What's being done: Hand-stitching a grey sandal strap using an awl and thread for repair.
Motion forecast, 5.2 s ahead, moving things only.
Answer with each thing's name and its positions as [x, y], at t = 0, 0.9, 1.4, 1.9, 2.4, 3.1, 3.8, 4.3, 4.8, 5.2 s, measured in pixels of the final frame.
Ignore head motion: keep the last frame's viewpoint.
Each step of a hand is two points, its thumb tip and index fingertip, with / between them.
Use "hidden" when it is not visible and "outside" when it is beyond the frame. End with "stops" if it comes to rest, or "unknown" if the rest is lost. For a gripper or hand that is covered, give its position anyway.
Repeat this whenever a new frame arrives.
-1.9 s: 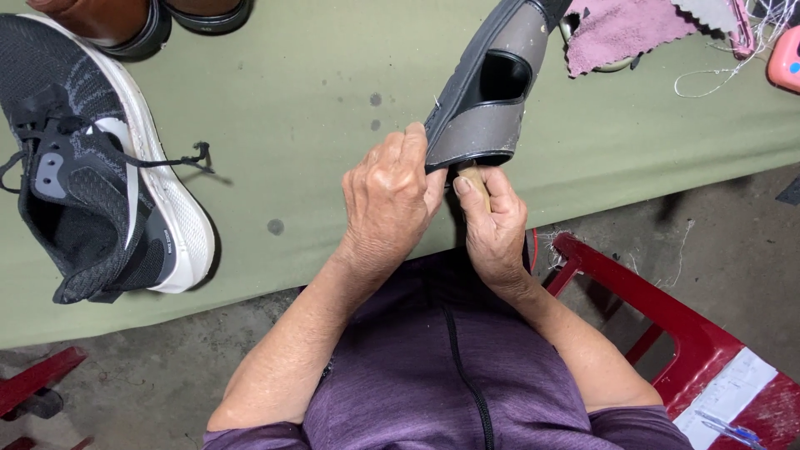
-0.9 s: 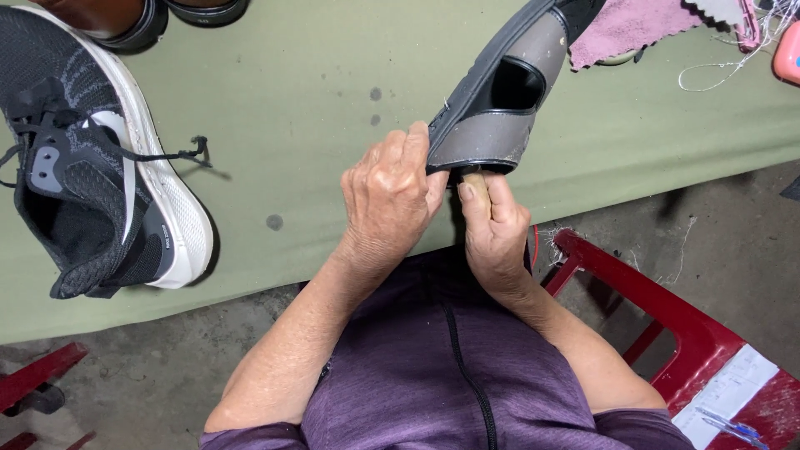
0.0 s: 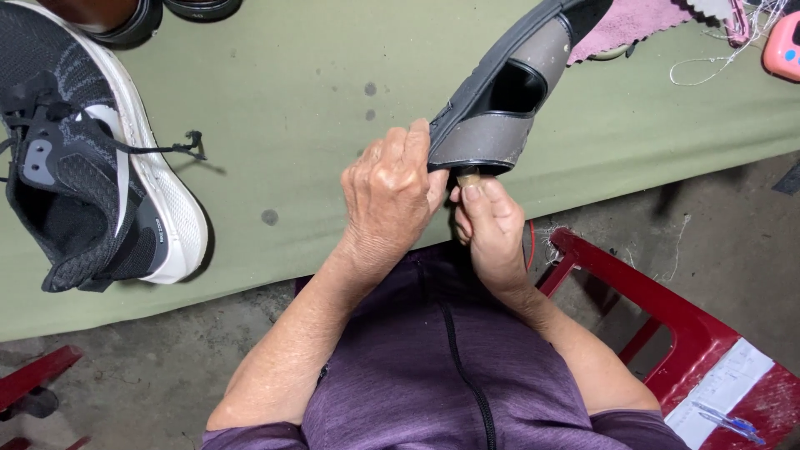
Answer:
grey slide sandal: [479, 117] [480, 116] [482, 118] [486, 126] stops
left hand: [440, 159]/[420, 127] [430, 168]/[416, 134] [432, 168]/[419, 133] [439, 158]/[438, 118] [481, 181]/[443, 120] [438, 124]/[430, 131] [446, 153]/[449, 121] [448, 152]/[447, 121] [443, 153]/[448, 124] [440, 155]/[452, 124]
right hand: [470, 184]/[451, 198] [478, 181]/[461, 206] [475, 187]/[456, 200] [475, 192]/[454, 201] [472, 193]/[452, 215] [472, 191]/[457, 185] [469, 185]/[458, 196] [480, 185]/[448, 197] [468, 183]/[463, 214] [474, 179]/[475, 227]

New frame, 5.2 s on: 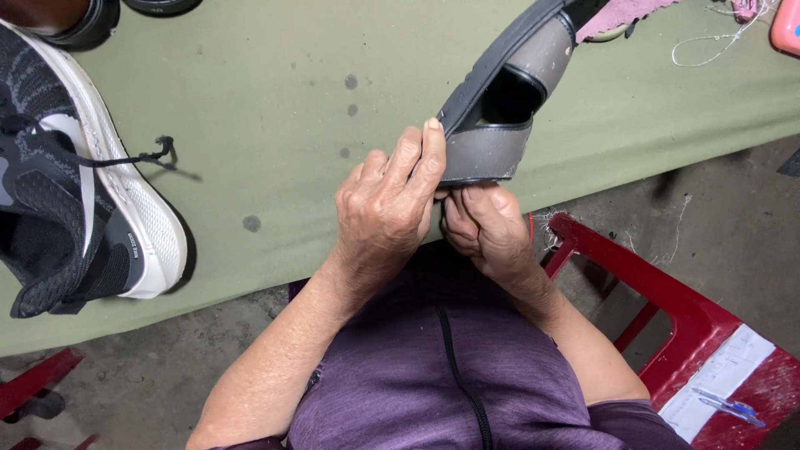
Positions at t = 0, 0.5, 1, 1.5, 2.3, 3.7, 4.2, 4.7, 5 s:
grey slide sandal: [481, 126] [477, 114] [479, 114] [476, 114] [472, 108] [477, 116] [478, 118] [475, 121] [470, 117]
left hand: [427, 159]/[438, 126] [413, 150]/[430, 116] [429, 166]/[432, 116] [417, 152]/[427, 114] [420, 147]/[422, 112] [423, 156]/[430, 116] [418, 152]/[431, 112] [417, 156]/[424, 121] [416, 152]/[417, 119]
right hand: [465, 180]/[469, 231] [463, 186]/[460, 185] [473, 171]/[449, 203] [454, 190]/[456, 202] [465, 168]/[458, 222] [454, 176]/[447, 224] [446, 185]/[439, 198] [449, 184]/[450, 181] [454, 185]/[449, 197]

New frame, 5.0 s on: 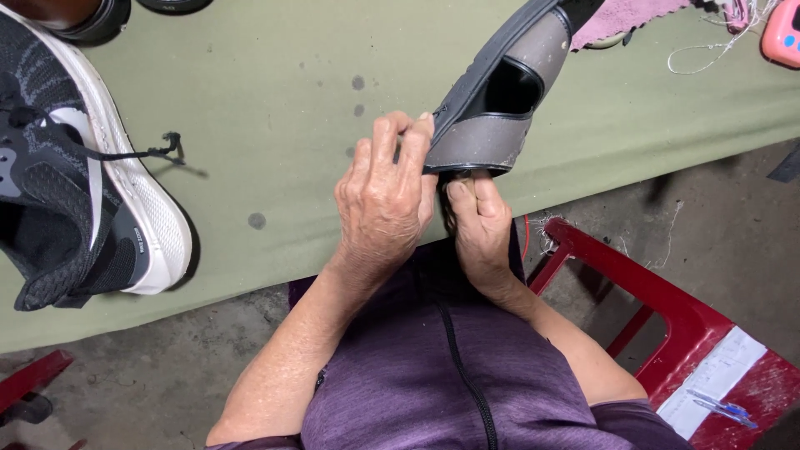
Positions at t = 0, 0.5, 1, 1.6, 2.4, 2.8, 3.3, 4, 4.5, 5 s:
grey slide sandal: [476, 116] [471, 111] [469, 107] [439, 82] [450, 91] [451, 90] [448, 89] [464, 106] stops
wooden-handled awl: [465, 183] [467, 183] [461, 181] [442, 147] [459, 160] [455, 164] [452, 163] [467, 188] [463, 187] [463, 181]
black thread: [439, 111] [428, 112] [385, 91] stops
left hand: [422, 151]/[425, 118] [427, 147]/[417, 123] [424, 146]/[409, 144] [392, 119]/[371, 116] [409, 130]/[393, 123] [408, 129]/[392, 122] [403, 130]/[386, 128] [421, 158]/[407, 141] [409, 147]/[408, 139] [411, 149]/[407, 135]
right hand: [457, 184]/[451, 197] [461, 187]/[469, 186] [468, 183]/[440, 194] [439, 155]/[452, 166] [449, 174]/[463, 164] [459, 169]/[438, 183] [446, 177]/[466, 181] [456, 201]/[466, 164] [473, 187]/[445, 167] [459, 188]/[461, 149]

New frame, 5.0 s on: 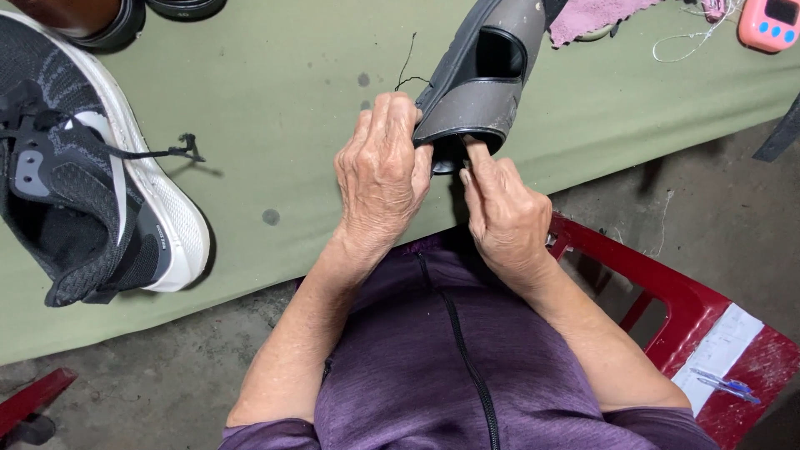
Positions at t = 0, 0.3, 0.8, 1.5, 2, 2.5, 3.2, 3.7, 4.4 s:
grey slide sandal: [466, 94] [457, 90] [414, 58] [409, 64] [425, 72] [434, 74] [442, 107] [439, 109] [437, 96]
wooden-handled awl: [469, 166] [463, 166] [452, 163] [468, 159] [514, 75] stops
black thread: [408, 79] [408, 79] [408, 107] [412, 126] [445, 166] [386, 83] [424, 67] [426, 60] [417, 27]
left hand: [418, 138]/[415, 123] [416, 139]/[406, 119] [372, 90]/[353, 99] [374, 101]/[354, 89] [397, 121]/[346, 46] [416, 140]/[369, 52] [392, 166]/[388, 40] [389, 162]/[390, 48] [384, 145]/[397, 77]
right hand: [466, 173]/[466, 135] [471, 167]/[447, 142] [455, 176]/[449, 151] [470, 166]/[460, 139] [518, 73]/[525, 51] [442, 110]/[449, 114] [441, 58]/[448, 41] [432, 14]/[435, 25] outside

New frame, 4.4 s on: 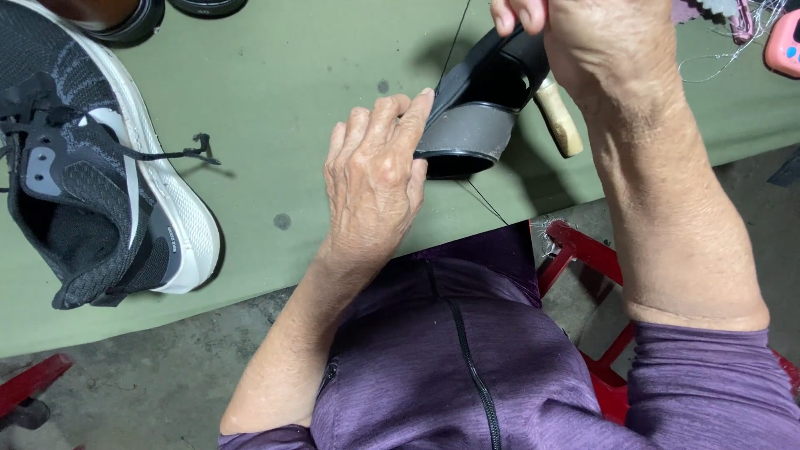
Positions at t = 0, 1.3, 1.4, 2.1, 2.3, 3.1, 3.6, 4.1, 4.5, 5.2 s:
grey slide sandal: [462, 112] [444, 106] [454, 114] [422, 92] [407, 83] [401, 82] [415, 84] [394, 70] stops
wooden-handled awl: [548, 95] [548, 95] [548, 95] [548, 95] [548, 95] [548, 95] [548, 95] [548, 95] [552, 103] [393, 141]
black thread: [452, 48] [401, 48] [388, 58] [374, 49] [356, 21] [357, 10] [313, 51] [282, 81] stops
left hand: [404, 158]/[424, 92] [397, 142]/[403, 72] [409, 103]/[409, 79] [350, 15]/[349, 41] outside/[319, 3] [353, 124]/[360, 36] [351, 90]/[391, 32] [347, 88]/[346, 100] [352, 92]/[324, 107] [362, 90]/[326, 108]
right hand: outside/[440, 16] [460, 12]/[438, 43] outside/[419, 32] outside/[425, 34] [374, 30]/[372, 24] [371, 8]/[384, 39] unknown

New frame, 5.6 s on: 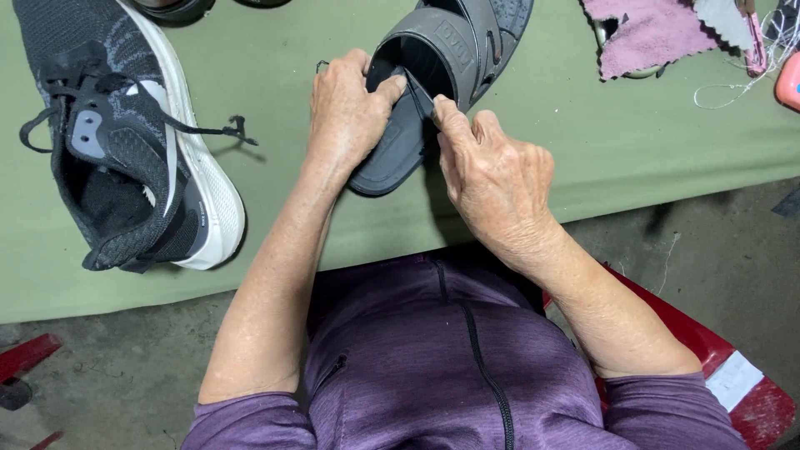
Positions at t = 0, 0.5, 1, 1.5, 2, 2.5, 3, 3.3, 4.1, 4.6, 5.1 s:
grey slide sandal: [434, 63] [442, 64] [470, 77] [483, 80] [479, 80] [474, 73] [469, 67] [465, 63] [466, 68] stops
wooden-handled awl: [435, 116] [447, 123] [481, 150] [474, 147] [474, 142] [467, 123] [454, 106] [458, 100] [472, 120] [483, 120] [486, 116]
black thread: [321, 65] [321, 65] [321, 65] [321, 65] [321, 65] [321, 65] [321, 65] [321, 65] [321, 65] [418, 84] [424, 71]
left hand: [398, 82]/[369, 96] [402, 79]/[373, 93] [415, 121]/[404, 92] [420, 124]/[419, 93] [423, 129]/[420, 96] [426, 131]/[417, 92] [424, 129]/[413, 89] [423, 125]/[413, 86] [458, 121]/[417, 85] [411, 89]/[409, 94] [417, 41]/[420, 56]
right hand: [448, 126]/[441, 100] [452, 135]/[445, 105] [471, 169]/[471, 135] [477, 170]/[483, 144] [473, 164]/[483, 145] [476, 150]/[482, 129] [459, 146]/[461, 122] [464, 134]/[468, 111] [468, 144]/[480, 122] stops

